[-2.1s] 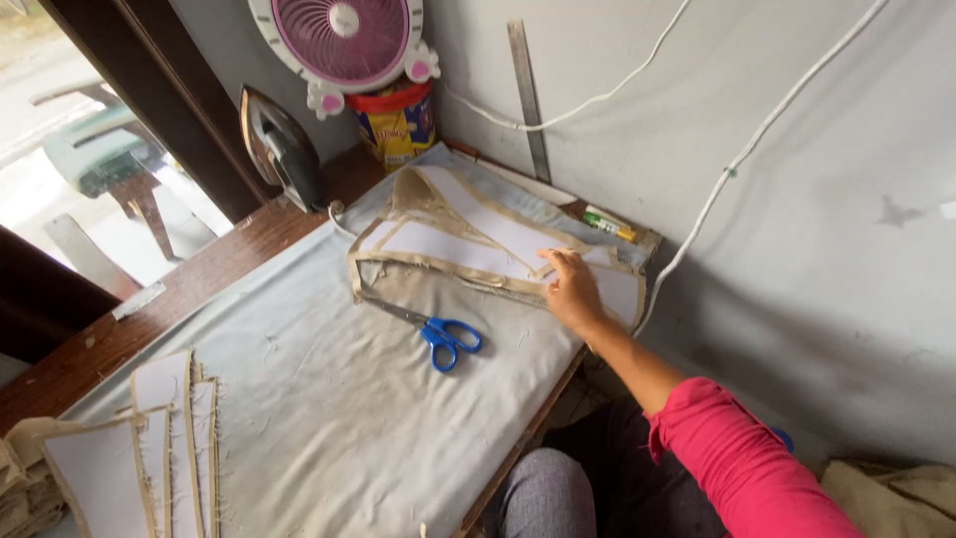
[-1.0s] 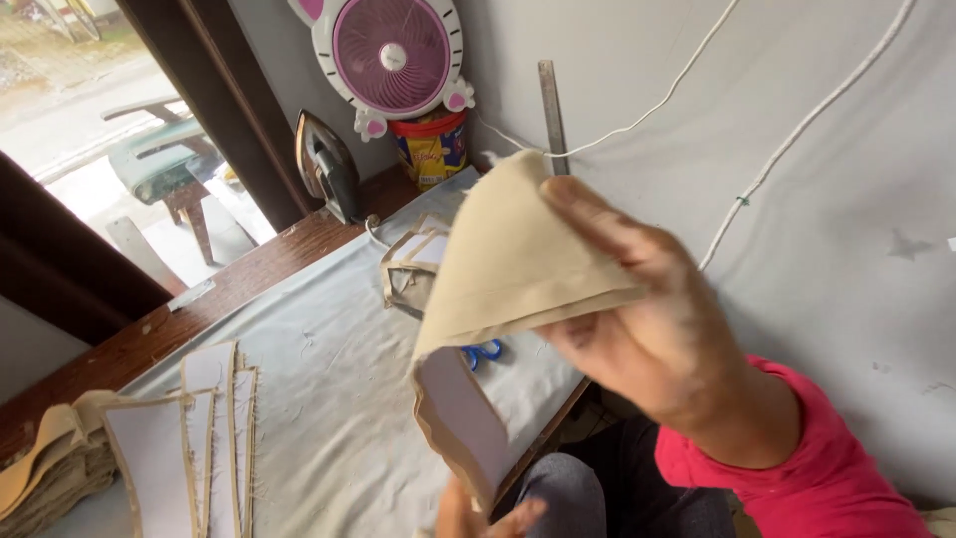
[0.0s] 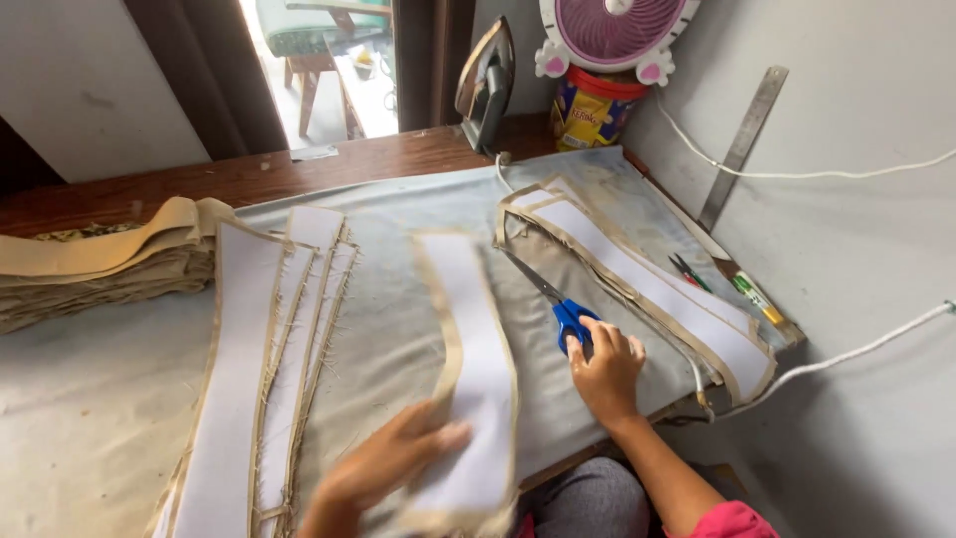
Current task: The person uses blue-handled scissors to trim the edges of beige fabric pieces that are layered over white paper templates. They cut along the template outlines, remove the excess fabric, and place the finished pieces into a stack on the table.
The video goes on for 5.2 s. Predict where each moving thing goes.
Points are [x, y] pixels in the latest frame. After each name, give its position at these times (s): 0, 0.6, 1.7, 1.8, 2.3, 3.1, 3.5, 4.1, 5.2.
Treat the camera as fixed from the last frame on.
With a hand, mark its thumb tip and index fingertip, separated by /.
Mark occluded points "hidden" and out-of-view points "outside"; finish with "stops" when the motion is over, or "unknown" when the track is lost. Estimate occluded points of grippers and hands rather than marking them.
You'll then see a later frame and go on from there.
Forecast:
blue-handled scissors: [559, 305] [574, 315] [502, 382] [505, 381] [519, 386] [514, 390] [511, 392] [513, 381] [514, 381]
beige fabric piece with white template: [478, 366] [389, 403] [376, 362] [381, 356] [398, 372] [400, 368] [398, 371] [402, 360] [406, 333]
left hand: [471, 432]/[474, 445] [465, 440]/[474, 421] [429, 294]/[432, 284] [431, 295]/[437, 286] [482, 330]/[484, 314] [470, 314]/[462, 300] [462, 311]/[455, 300] [464, 299]/[467, 293] [484, 285]/[488, 286]
right hand: [572, 341]/[579, 322] [590, 341]/[601, 341] [489, 423]/[481, 419] [494, 424]/[483, 422] [510, 426]/[493, 429] [500, 431]/[496, 434] [494, 433]/[498, 441] [498, 424]/[503, 436] [500, 427]/[509, 436]

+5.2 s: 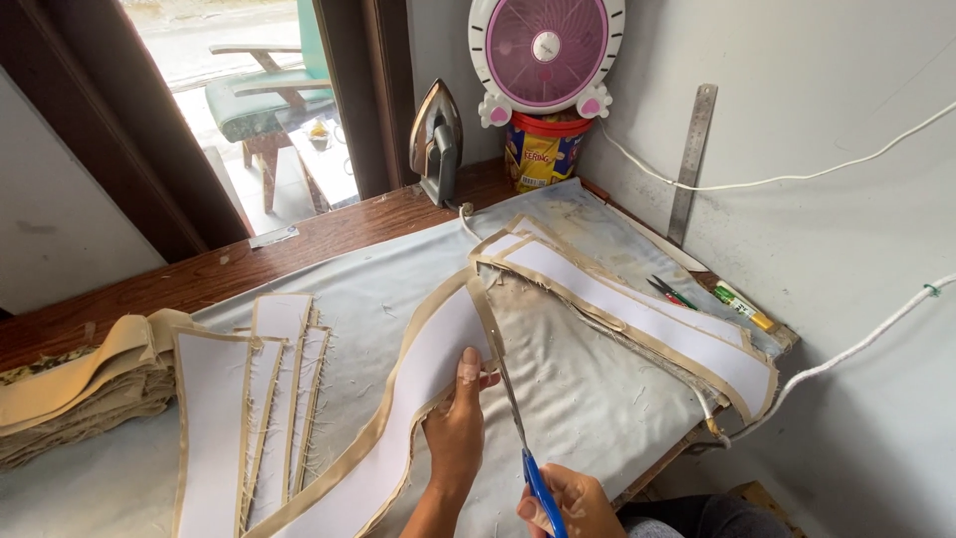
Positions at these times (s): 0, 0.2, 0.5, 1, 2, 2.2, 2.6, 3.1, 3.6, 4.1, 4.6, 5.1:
blue-handled scissors: [523, 442] [524, 438] [538, 436] [529, 433] [542, 425] [530, 432] [539, 430] [540, 432] [541, 431] [538, 434] [540, 432] [546, 430]
beige fabric piece with white template: [397, 423] [404, 418] [414, 430] [407, 429] [420, 438] [410, 445] [414, 452] stops
left hand: [472, 355]/[477, 352] [480, 359]/[485, 360] [504, 369]/[506, 365] [491, 364]/[492, 356] [511, 380]/[505, 370] [492, 387]/[492, 383] [507, 399]/[513, 416] [508, 401]/[514, 411] [509, 401]/[514, 406] [505, 397]/[513, 413] [507, 401]/[512, 414] [507, 403]/[489, 380]
right hand: [518, 502]/[529, 511] [520, 494]/[528, 508] [532, 484]/[530, 495] [519, 489]/[532, 505] [531, 478]/[540, 499] [524, 482]/[526, 498] [533, 476]/[531, 490] [530, 477]/[531, 489] [532, 479]/[534, 492] [528, 485]/[535, 501] [527, 480]/[539, 500] [532, 477]/[547, 499]

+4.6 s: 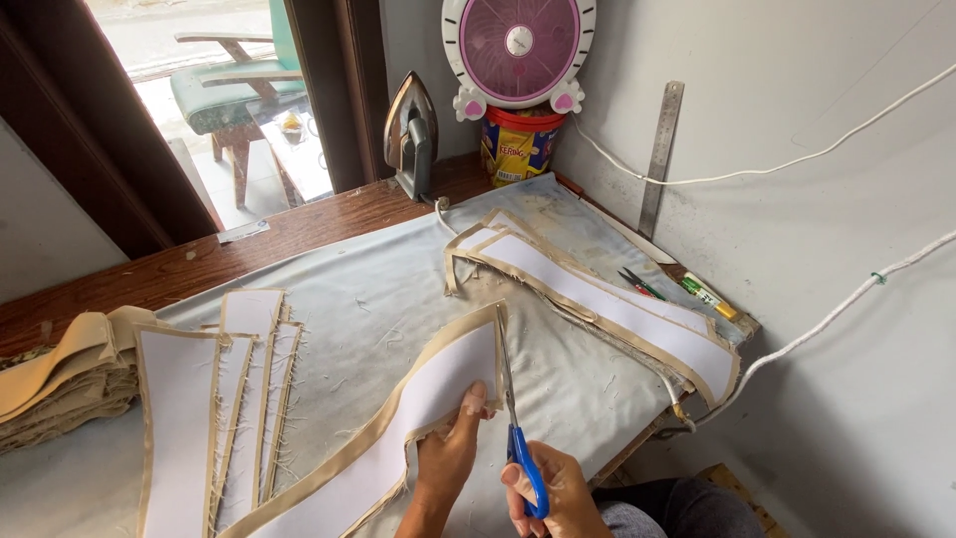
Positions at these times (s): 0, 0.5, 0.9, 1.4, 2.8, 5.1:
blue-handled scissors: [514, 420] [519, 418] [546, 404] [575, 405] [568, 414] outside
beige fabric piece with white template: [385, 448] [386, 446] [383, 437] [340, 260] [284, 248] outside
left hand: [481, 390]/[487, 403] [481, 393]/[464, 371] [451, 369]/[436, 349] [416, 299]/[414, 310] [259, 302]/[250, 303] outside/[473, 530]
right hand: [501, 466]/[513, 486] [506, 464]/[520, 485] [527, 443]/[522, 460] [555, 426]/[542, 448] [550, 438]/[542, 458] outside

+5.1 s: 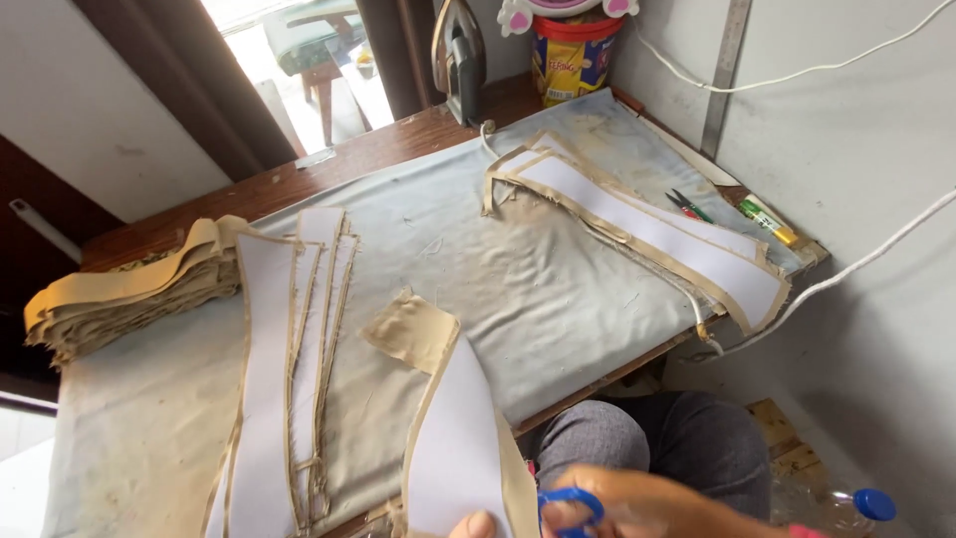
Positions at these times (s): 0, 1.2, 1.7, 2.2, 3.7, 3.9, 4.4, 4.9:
blue-handled scissors: [550, 502] [690, 441] [689, 506] outside [683, 516] [655, 501] [623, 502] [628, 530]
beige fabric piece with white template: [453, 411] [551, 377] [553, 339] [522, 334] [390, 95] [433, 191] [466, 321] [470, 328]
left hand: [489, 430]/[464, 386] [590, 493]/[564, 460] [544, 397]/[543, 374] [502, 378]/[492, 348] [326, 30]/[295, 2] [425, 276]/[433, 246] [526, 438]/[521, 421] [548, 436]/[536, 420]
right hand: [554, 508]/[553, 536] [694, 484]/[682, 499] outside outside outside outside outside outside

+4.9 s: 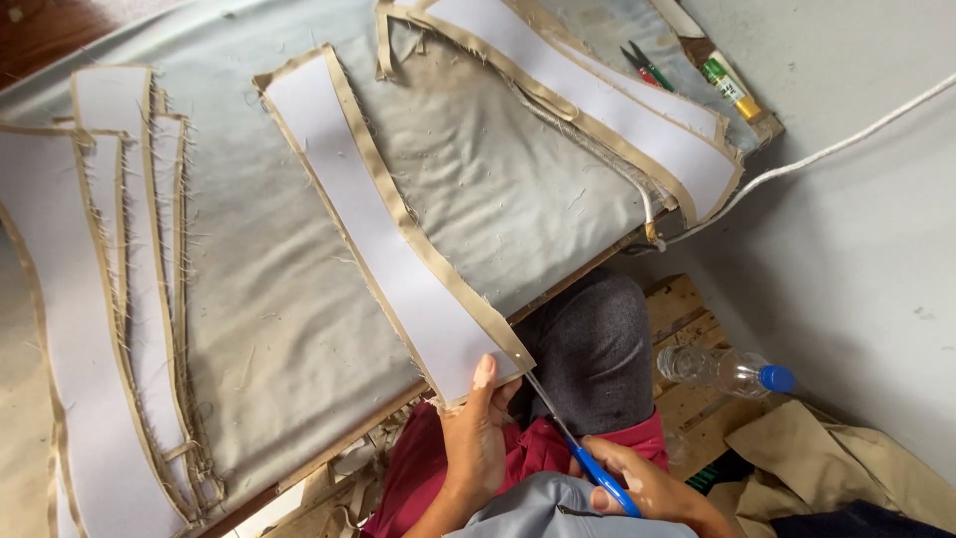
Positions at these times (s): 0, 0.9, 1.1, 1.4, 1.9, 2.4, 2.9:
left hand: [487, 362]/[472, 340] [487, 370]/[473, 353] stops
right hand: [591, 492]/[577, 481] [570, 488]/[579, 483] [569, 490]/[587, 487] [570, 494]/[591, 489] [566, 487]/[574, 481] [560, 485]/[569, 477] [557, 481]/[573, 480]

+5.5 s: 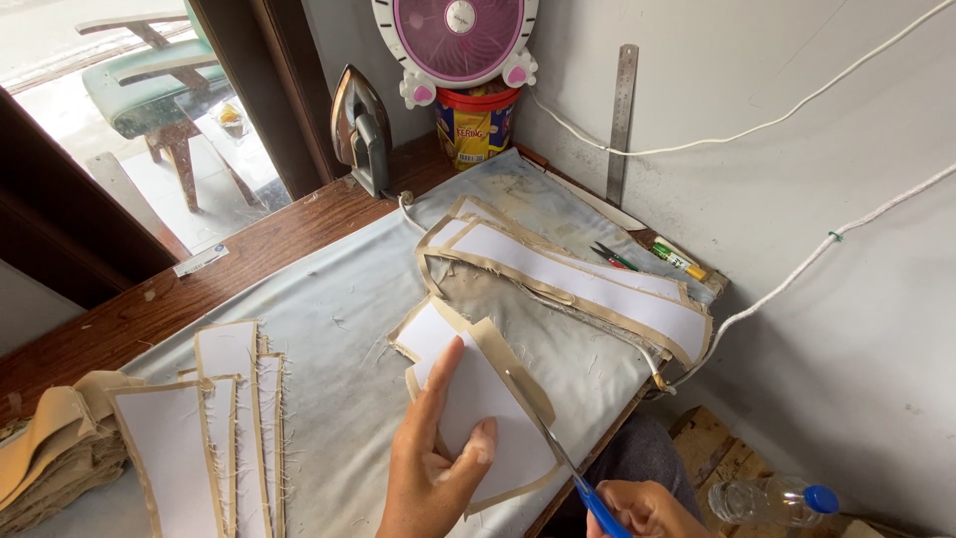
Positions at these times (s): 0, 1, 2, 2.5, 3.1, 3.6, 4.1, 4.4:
blue-handled scissors: [575, 475] [547, 486] [528, 435] [550, 496] [555, 496] [549, 496] stops
beige fabric piece with white template: [463, 386] [471, 407] [382, 295] [451, 391] [449, 388] [450, 391] [446, 393] [464, 409]
left hand: [482, 431]/[462, 346] [484, 438]/[451, 370] [417, 345]/[387, 299] [492, 445]/[456, 392] [490, 442]/[455, 390] [491, 444]/[455, 391] [466, 430]/[456, 399] [489, 451]/[472, 396]
right hand: [590, 493]/[592, 531] outside [542, 494]/[548, 498] outside [570, 537]/outside [574, 537]/outside outside [554, 537]/outside

